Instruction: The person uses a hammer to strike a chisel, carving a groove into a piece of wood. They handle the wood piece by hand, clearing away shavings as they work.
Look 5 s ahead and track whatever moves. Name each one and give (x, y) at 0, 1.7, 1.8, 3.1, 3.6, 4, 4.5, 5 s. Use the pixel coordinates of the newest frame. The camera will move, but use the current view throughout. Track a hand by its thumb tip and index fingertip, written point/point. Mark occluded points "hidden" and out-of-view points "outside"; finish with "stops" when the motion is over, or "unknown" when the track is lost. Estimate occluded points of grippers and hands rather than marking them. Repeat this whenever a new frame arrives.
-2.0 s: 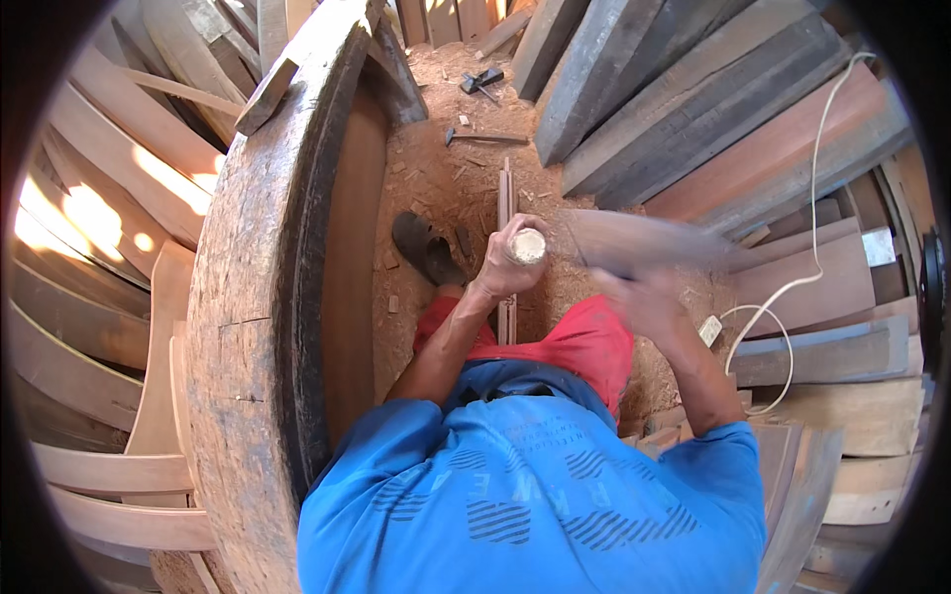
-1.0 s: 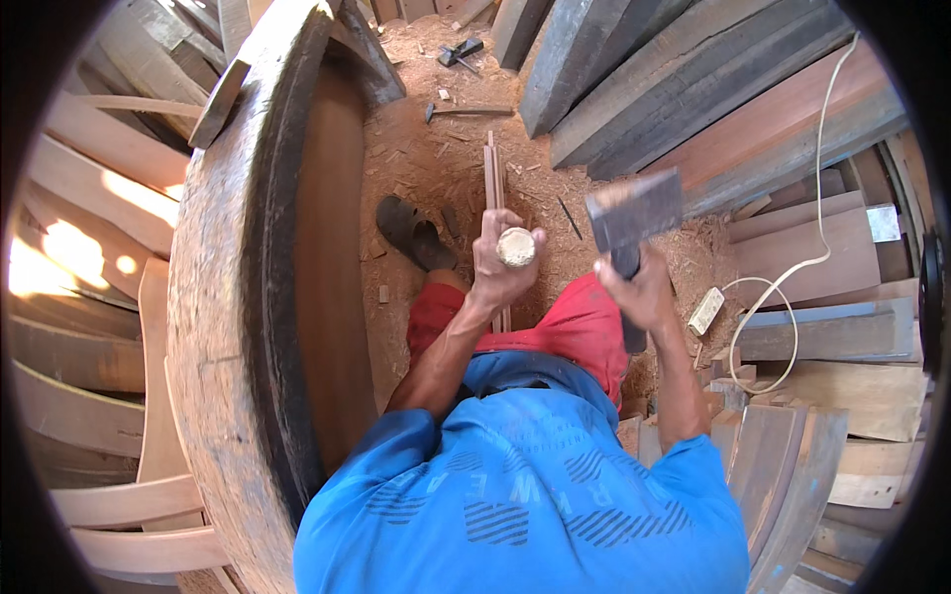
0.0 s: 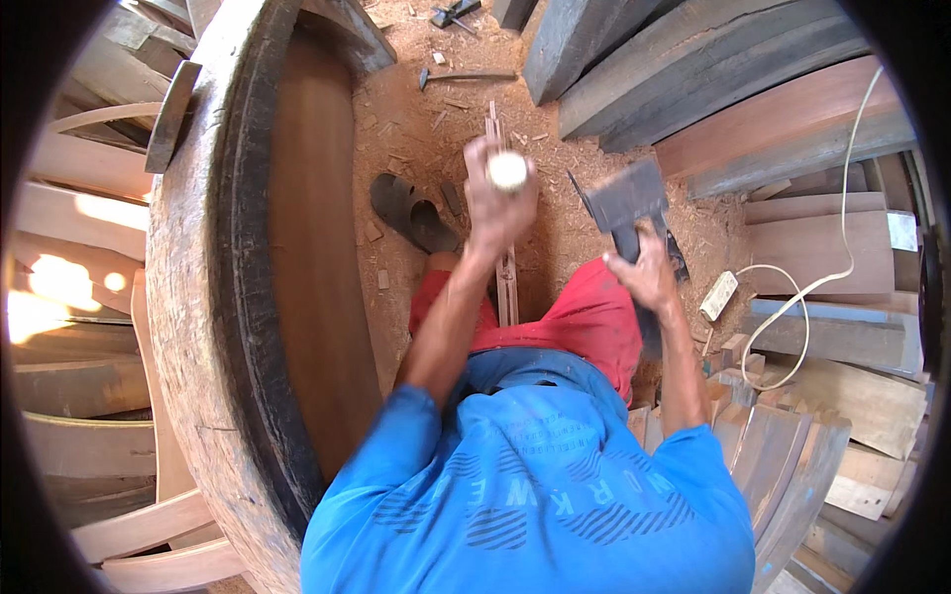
wooden-handled chisel: (507, 172) (511, 187) (497, 141) (531, 288) (537, 258) (528, 202) (526, 263) (497, 124)
large dark square-headed hammer: (629, 238) (627, 302) (627, 304) (645, 268) (624, 236) (640, 251) (657, 268) (616, 300)
left hand: (530, 162)/(496, 137) (554, 145)/(550, 140) (535, 144)/(528, 137) (546, 293)/(549, 276) (552, 266)/(553, 242) (549, 210)/(546, 189) (548, 236)/(533, 223) (520, 131)/(508, 124)
right hand: (609, 258)/(620, 254) (607, 289)/(612, 292) (607, 288)/(613, 291) (635, 291)/(646, 279) (625, 277)/(635, 248) unknown

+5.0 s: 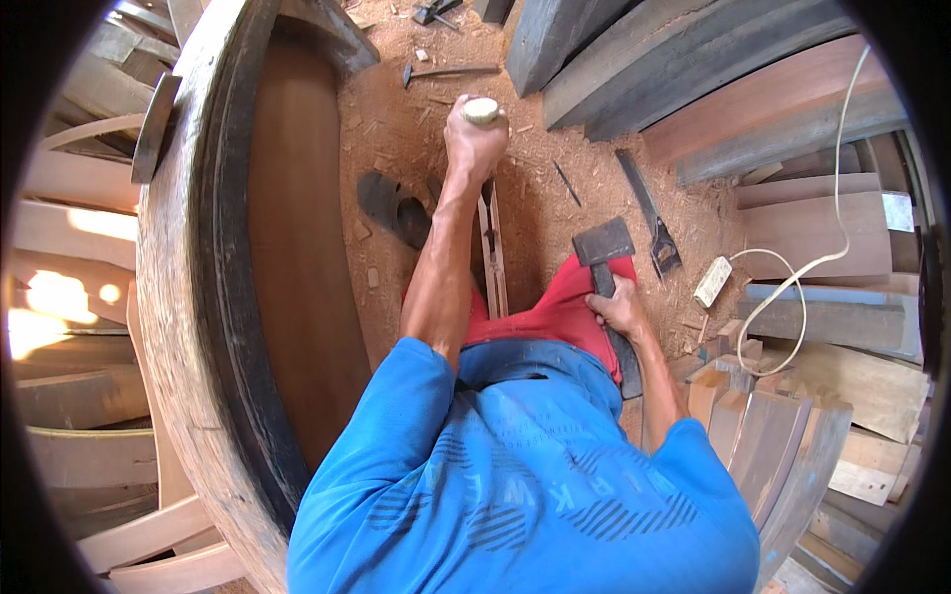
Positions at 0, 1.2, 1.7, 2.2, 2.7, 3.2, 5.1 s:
wooden-handled chisel: (480, 116) (470, 168) (460, 166) (521, 337) (519, 341) (518, 293) (513, 247)
large dark square-headed hammer: (608, 290) (614, 288) (615, 291) (616, 287) (686, 319) (744, 297) (628, 209)
left hand: (503, 123)/(491, 116) (490, 118)/(485, 122) (501, 158)/(488, 159) (547, 352)/(551, 340) (541, 338)/(545, 322) (531, 304)/(541, 289) (539, 232)/(535, 213)
right hand: (590, 300)/(595, 298) (595, 289)/(603, 290) (594, 283)/(603, 286) (595, 285)/(604, 287) (614, 319)/(637, 319) (683, 294)/(698, 290) (624, 241)/(638, 211)

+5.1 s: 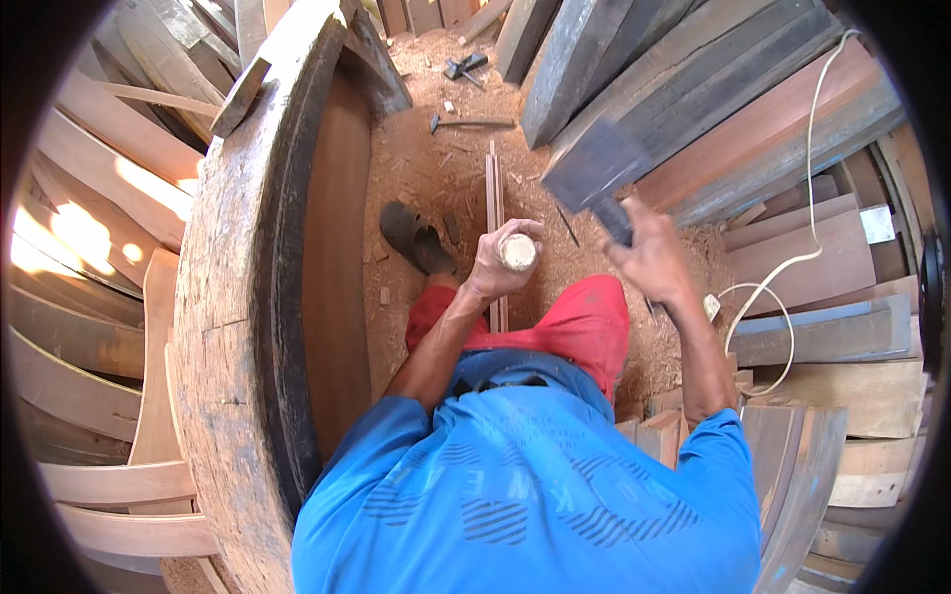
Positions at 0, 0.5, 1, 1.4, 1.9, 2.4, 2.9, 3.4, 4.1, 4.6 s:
wooden-handled chisel: (517, 252) (513, 233) (506, 187) (492, 147) (511, 204) (497, 194) (496, 202) (496, 152) (585, 235) (601, 279)
large dark square-headed hammer: (612, 211) hidden hidden hidden (610, 214) (607, 299) (611, 297) (611, 300) (629, 275) (624, 255)
left hand: (540, 240)/(537, 223) (531, 210)/(528, 197) (524, 187)/(520, 171) (506, 154)/(496, 143) (526, 182)/(498, 156) (506, 153)/(498, 143) (500, 161)/(495, 161) (523, 162)/(523, 153) (616, 288)/(628, 266) (547, 293)/(558, 255)

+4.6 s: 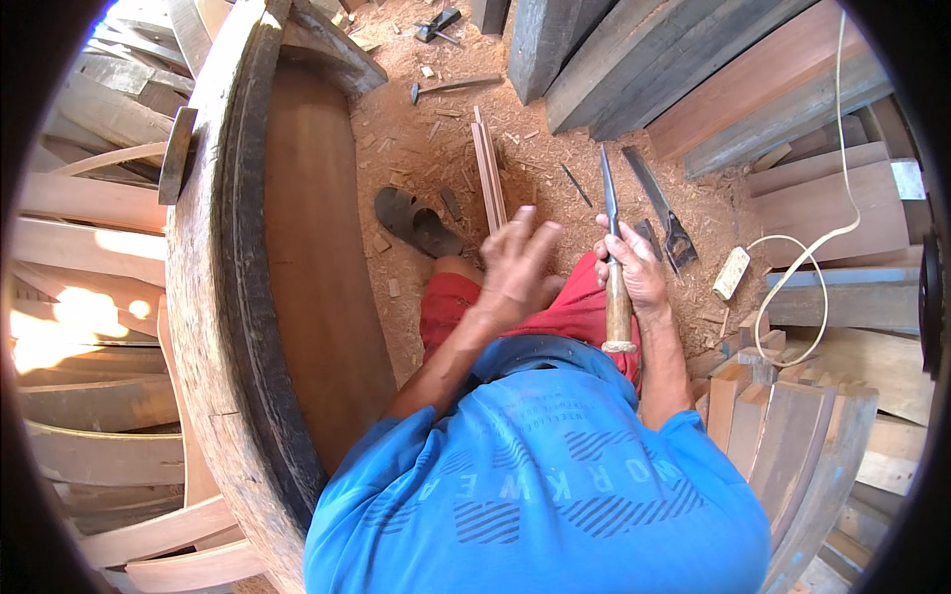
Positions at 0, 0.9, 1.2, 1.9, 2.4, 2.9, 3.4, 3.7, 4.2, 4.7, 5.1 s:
wooden-handled chisel: (615, 260) (561, 284) (449, 150) (451, 158) (481, 165) (467, 122) (494, 166) (489, 129) (497, 223) (491, 185) (495, 188)
large dark square-headed hammer: (646, 238) (646, 238) (639, 247) (655, 232) (592, 61) (608, 23) (530, 85) (539, 25) (631, 221) (631, 272) (632, 272)
left hand: (557, 280)/(563, 240) (568, 287)/(583, 250) (491, 139)/(472, 130) (482, 145)/(477, 156) (511, 164)/(502, 163) (491, 120)/(478, 119) (514, 155)/(503, 152) (501, 131)/(494, 127) (524, 203)/(500, 187) (498, 125)/(481, 121) (490, 126)/(480, 120)
right hand: (609, 237)/(599, 222) (558, 224)/(545, 220) (651, 215)/(668, 222) (647, 215)/(655, 197) (563, 89)/(576, 54) (552, 5)/outside (541, 113)/(550, 97) outside (614, 231)/(624, 227) (613, 270)/(620, 275) (610, 267)/(617, 272)

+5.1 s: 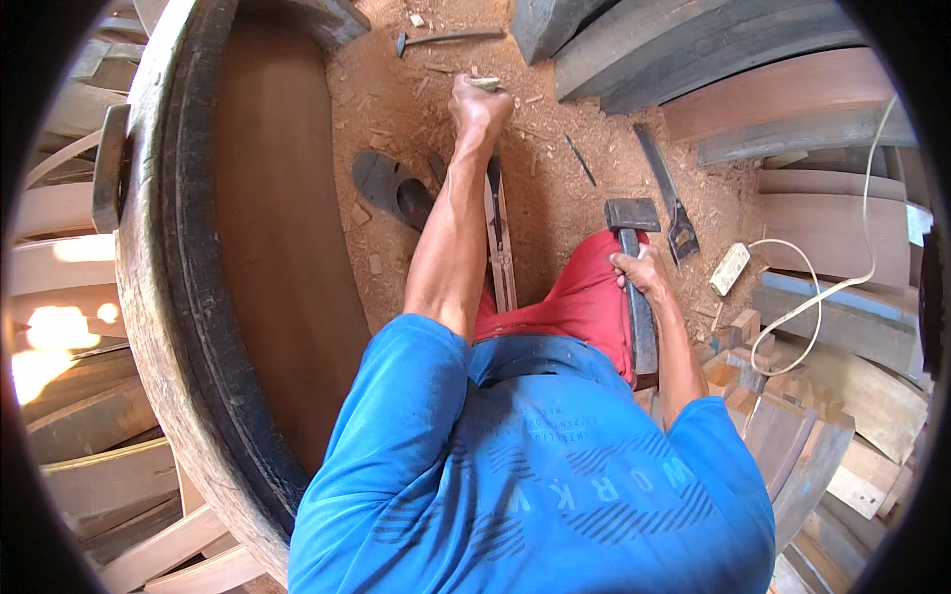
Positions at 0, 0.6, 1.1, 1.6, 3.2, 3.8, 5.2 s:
wooden-handled chisel: (492, 163) (493, 168) (485, 109) (489, 155) (452, 154) (462, 175) (503, 142)
large dark square-headed hammer: (635, 267) (632, 268) (632, 267) (630, 267) (861, 403) (830, 419) hidden
left hand: (492, 92)/(479, 84) (496, 95)/(472, 80) (498, 120)/(474, 93) (492, 107)/(468, 88) (498, 135)/(480, 136) (498, 156)/(489, 160) (517, 117)/(509, 118)
right hand: (611, 256)/(617, 261) (611, 253)/(617, 260) (610, 252)/(613, 260) (608, 251)/(612, 260) (825, 368)/(872, 334) unknown

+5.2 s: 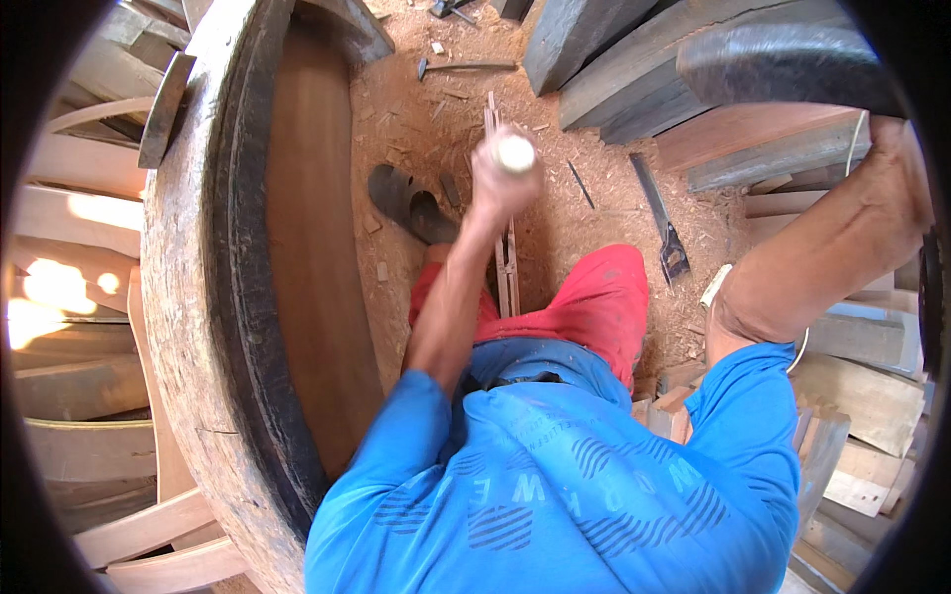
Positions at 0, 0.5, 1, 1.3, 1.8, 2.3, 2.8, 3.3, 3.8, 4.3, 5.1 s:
wooden-handled chisel: (513, 156) (500, 134) (500, 117) (491, 119) (490, 149) (495, 184) (492, 184) (489, 180) (461, 131) (452, 183) (516, 230)
large dark square-headed hammer: hidden (569, 121) (570, 117) (571, 115) (617, 283) (620, 279) (617, 276) (618, 280) (620, 280) (720, 221) (889, 315)
left hand: (526, 134)/(519, 134) (521, 132)/(511, 119) (518, 119)/(510, 114) (509, 126)/(501, 122) (514, 142)/(482, 121) (502, 120)/(485, 104) (500, 117)/(490, 111) (496, 128)/(487, 127) (504, 127)/(491, 129) (490, 171)/(484, 174) (547, 246)/(549, 228)

